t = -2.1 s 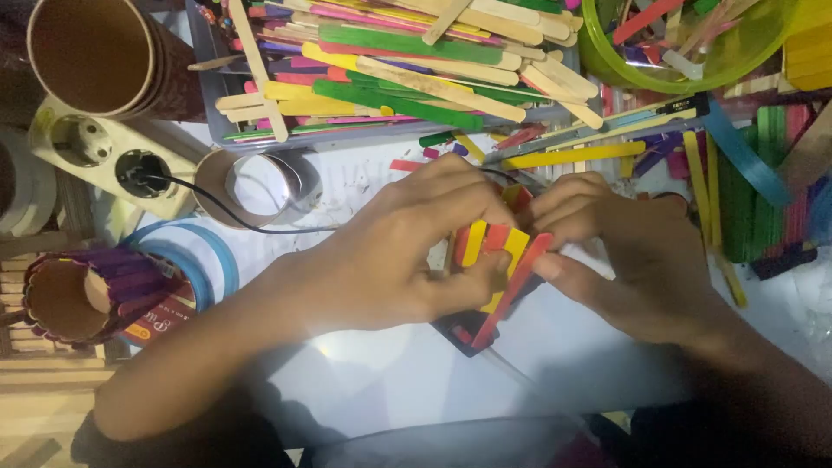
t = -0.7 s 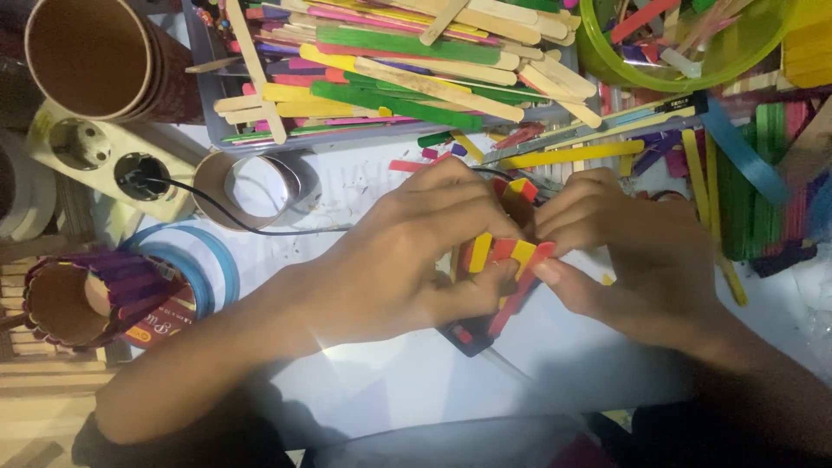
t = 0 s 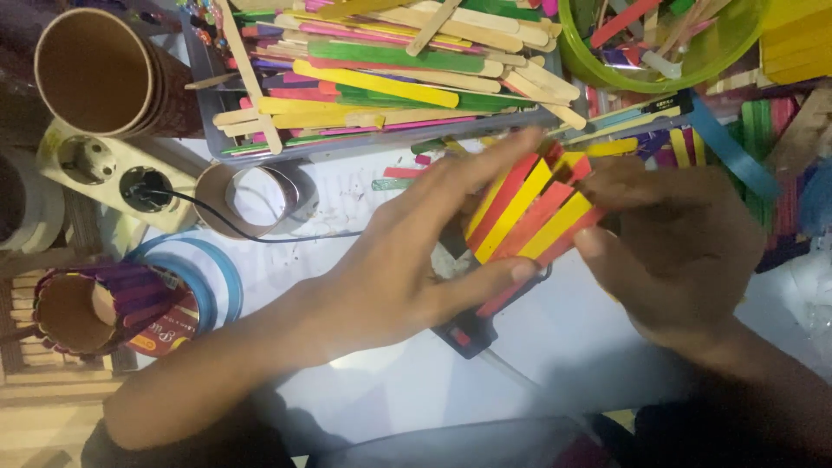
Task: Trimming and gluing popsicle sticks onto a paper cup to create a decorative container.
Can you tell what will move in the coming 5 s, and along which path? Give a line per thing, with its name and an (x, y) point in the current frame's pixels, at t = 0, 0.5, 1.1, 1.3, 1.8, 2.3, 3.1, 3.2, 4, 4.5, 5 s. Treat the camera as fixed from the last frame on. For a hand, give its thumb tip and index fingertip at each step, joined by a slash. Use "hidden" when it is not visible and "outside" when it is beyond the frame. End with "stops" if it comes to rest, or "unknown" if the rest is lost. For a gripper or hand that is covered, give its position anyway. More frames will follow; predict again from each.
paper cup covered with red and yellow sticks: (530, 214) (526, 220) (525, 222) (525, 224) (524, 225) (526, 226) (424, 172) (428, 166) (443, 209) (469, 230) (475, 227)
black-handled scissors: hidden hidden hidden hidden hidden hidden (615, 216) (608, 215) (635, 245) (553, 273) (564, 269)
left hand: (524, 273)/(526, 140) (525, 287)/(510, 169) (534, 282)/(501, 174) (535, 297)/(503, 175) (537, 297)/(495, 191) (537, 296)/(503, 196) (485, 243)/(446, 70) (485, 237)/(453, 82) (489, 278)/(483, 124) (502, 306)/(516, 158) (508, 294)/(518, 164)
right hand: (588, 240)/(619, 197) (564, 245)/(601, 217) (538, 263)/(570, 204) (533, 261)/(560, 203) (529, 258)/(558, 212) (532, 257)/(556, 199) (631, 225)/(608, 198) (646, 260)/(607, 192) (652, 328)/(658, 209) (569, 344)/(563, 241) (591, 364)/(572, 244)

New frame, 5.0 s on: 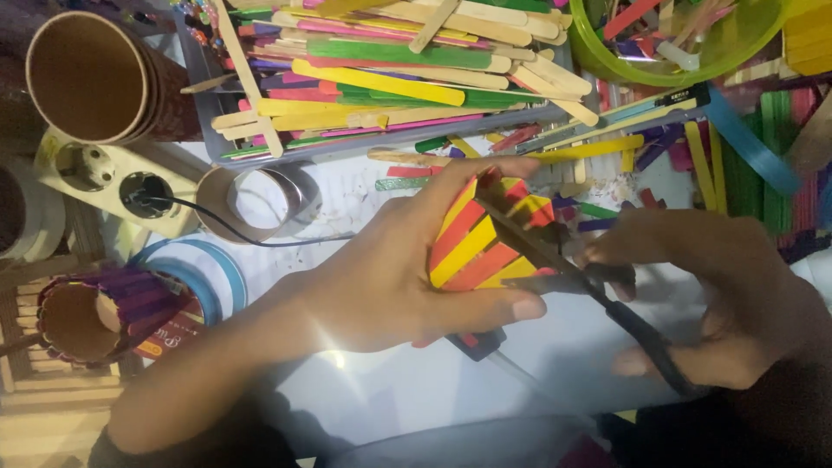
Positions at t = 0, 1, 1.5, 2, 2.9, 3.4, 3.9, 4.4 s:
paper cup covered with red and yellow sticks: (491, 238) (484, 224) (483, 224) (482, 221) stops
left hand: (529, 311)/(535, 169) (524, 286)/(505, 129) (523, 283)/(501, 123) (521, 276)/(495, 120) (517, 279)/(483, 109) (517, 285)/(494, 112) (519, 282)/(487, 106) (523, 279)/(489, 106)
right hand: (611, 373)/(590, 249) (605, 359)/(585, 239) (605, 364)/(593, 241) (606, 360)/(593, 238) (595, 356)/(580, 244) (613, 359)/(579, 264) (594, 366)/(576, 269) (597, 367)/(581, 247)

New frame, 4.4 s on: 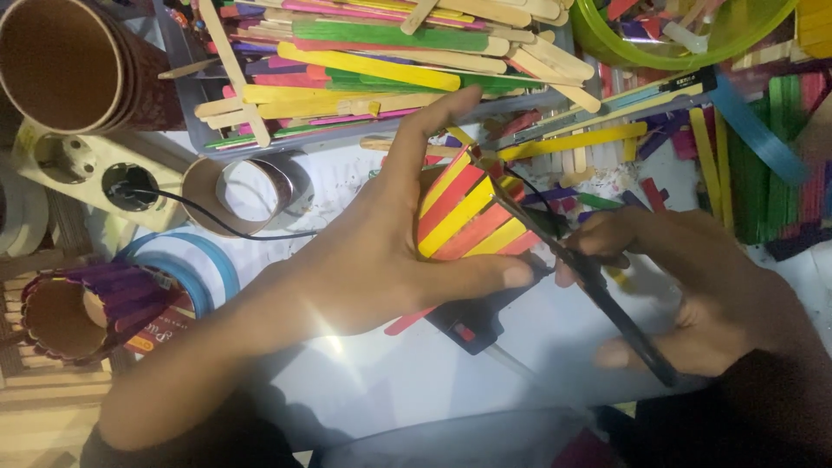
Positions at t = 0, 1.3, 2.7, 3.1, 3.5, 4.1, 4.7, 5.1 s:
paper cup covered with red and yellow sticks: (472, 212) (471, 211) (461, 189) stops
left hand: (518, 277)/(483, 91) (515, 278)/(483, 96) (481, 243)/(484, 117) (481, 249)/(493, 115) (487, 245)/(491, 111) (489, 242)/(496, 114) (493, 240)/(493, 111) (493, 245)/(489, 113)
right hand: (595, 363)/(580, 240) (593, 359)/(572, 263) (610, 361)/(579, 253) (611, 358)/(580, 258) (609, 357)/(588, 262) (613, 356)/(593, 253) (604, 355)/(585, 253) (603, 355)/(589, 258)

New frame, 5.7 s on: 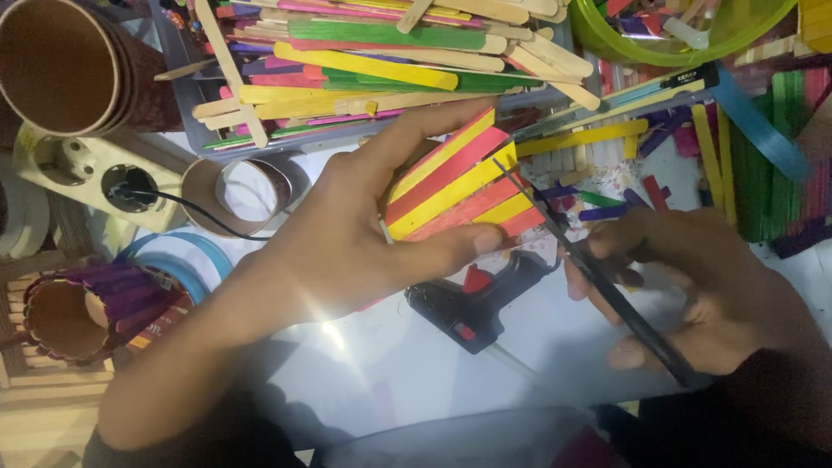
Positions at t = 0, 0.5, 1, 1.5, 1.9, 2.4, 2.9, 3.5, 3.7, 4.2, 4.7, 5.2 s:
paper cup covered with red and yellow sticks: (462, 185) (460, 184) (458, 183) (456, 183) (457, 186) (452, 185) (457, 194) (473, 191) (468, 183) (447, 163) (410, 144) (162, 20)
black-handled scissors: (575, 252) (574, 254) (573, 252) (572, 251) (573, 252) (658, 248) (640, 206) (636, 176) (660, 174) stops
black hot glue gun: (473, 303) (473, 303) (473, 303) (473, 303) (473, 303) (473, 303) (473, 303) (473, 303) (473, 303) (473, 303) (469, 311) (482, 326)
long yellow popsicle stick: (577, 138) (577, 138) (577, 138) (577, 138) (577, 138) (577, 138) (577, 138) (577, 138) (580, 138) (615, 162) stops
left hand: (488, 243)/(488, 107) (484, 244)/(482, 105) (486, 244)/(484, 103) (482, 247)/(481, 102) (484, 253)/(484, 101) (479, 248)/(468, 75) (478, 246)/(474, 96) (479, 220)/(525, 168) (471, 217)/(505, 178) (442, 181)/(448, 128) (396, 145)/(408, 81) (218, 51)/outside
right hand: (603, 350)/(586, 256) (602, 361)/(586, 246) (599, 351)/(591, 250) (596, 350)/(593, 253) (600, 348)/(591, 250) (651, 356)/(624, 237) (645, 264)/(646, 166) (666, 185)/(648, 173) (655, 139)/(652, 113) (656, 165)/(656, 156) (504, 302)/(460, 284) (511, 317)/(472, 300)

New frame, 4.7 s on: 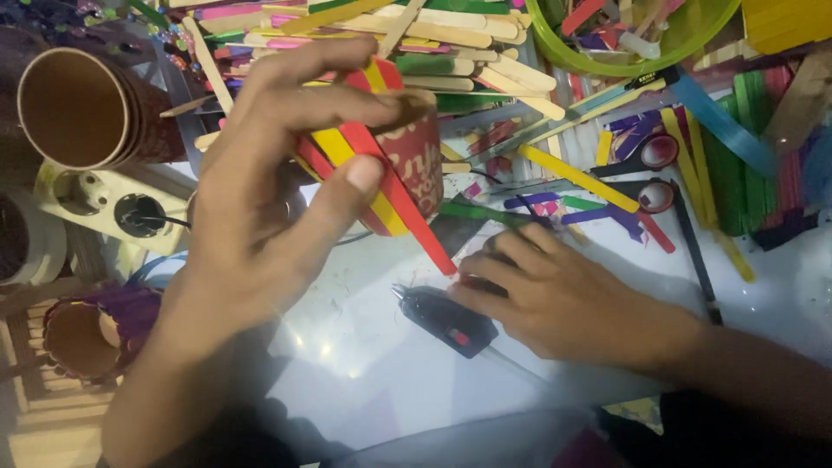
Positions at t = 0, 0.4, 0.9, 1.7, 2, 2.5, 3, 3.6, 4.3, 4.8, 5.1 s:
paper cup covered with red and yellow sticks: (377, 156) (162, 67) (368, 114) (473, 189) (474, 187) (473, 188) (474, 190) (474, 189) (470, 186) (464, 184) (458, 183)
black hot glue gun: (462, 315) (473, 328) (679, 210) (626, 286) stops
left hand: (363, 158)/(372, 103) (206, 89)/(154, 26) (371, 161)/(386, 146) (487, 228)/(505, 211) (486, 227)/(507, 214) (486, 225)/(504, 218) (490, 227)/(511, 206) (489, 227)/(508, 207) (484, 227)/(501, 210) (480, 225)/(494, 209) (476, 225)/(490, 210)
right hand: (492, 304)/(449, 288) (499, 317)/(459, 302) (656, 276)/(573, 241) (667, 253)/(618, 294) (638, 222)/(625, 314) (656, 221)/(627, 308) (651, 203)/(623, 307) (653, 203)/(622, 296) (647, 213)/(624, 304) (642, 206)/(620, 302) (634, 224)/(622, 295)

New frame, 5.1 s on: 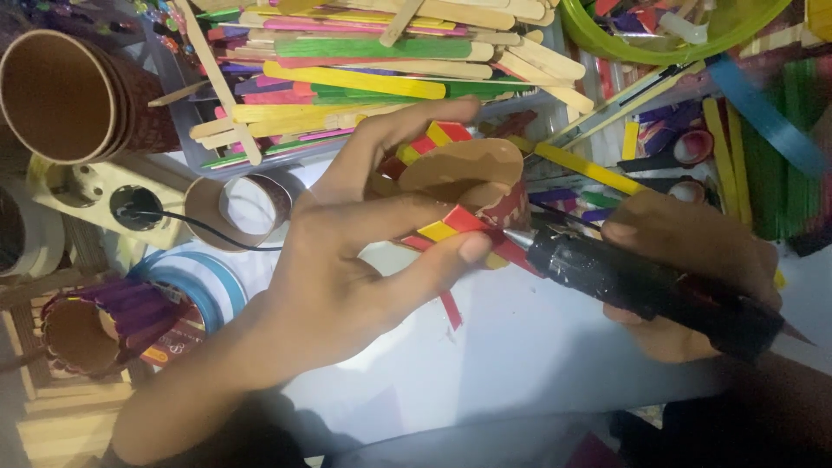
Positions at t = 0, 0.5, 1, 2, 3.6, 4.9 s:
paper cup covered with red and yellow sticks: (460, 192) (448, 186) (439, 186) (448, 190) (433, 182) outside
black hot glue gun: (646, 289) (642, 288) (634, 284) (641, 287) (632, 290) (497, 312)
left hand: (479, 241)/(496, 223) (467, 237)/(481, 220) (457, 235)/(472, 211) (469, 243)/(484, 216) (448, 232)/(453, 220) outside
right hand: (654, 224)/(638, 302) (643, 252)/(659, 301) (626, 239)/(644, 290) (655, 223)/(627, 313) (617, 308)/(659, 254) (539, 308)/(461, 283)

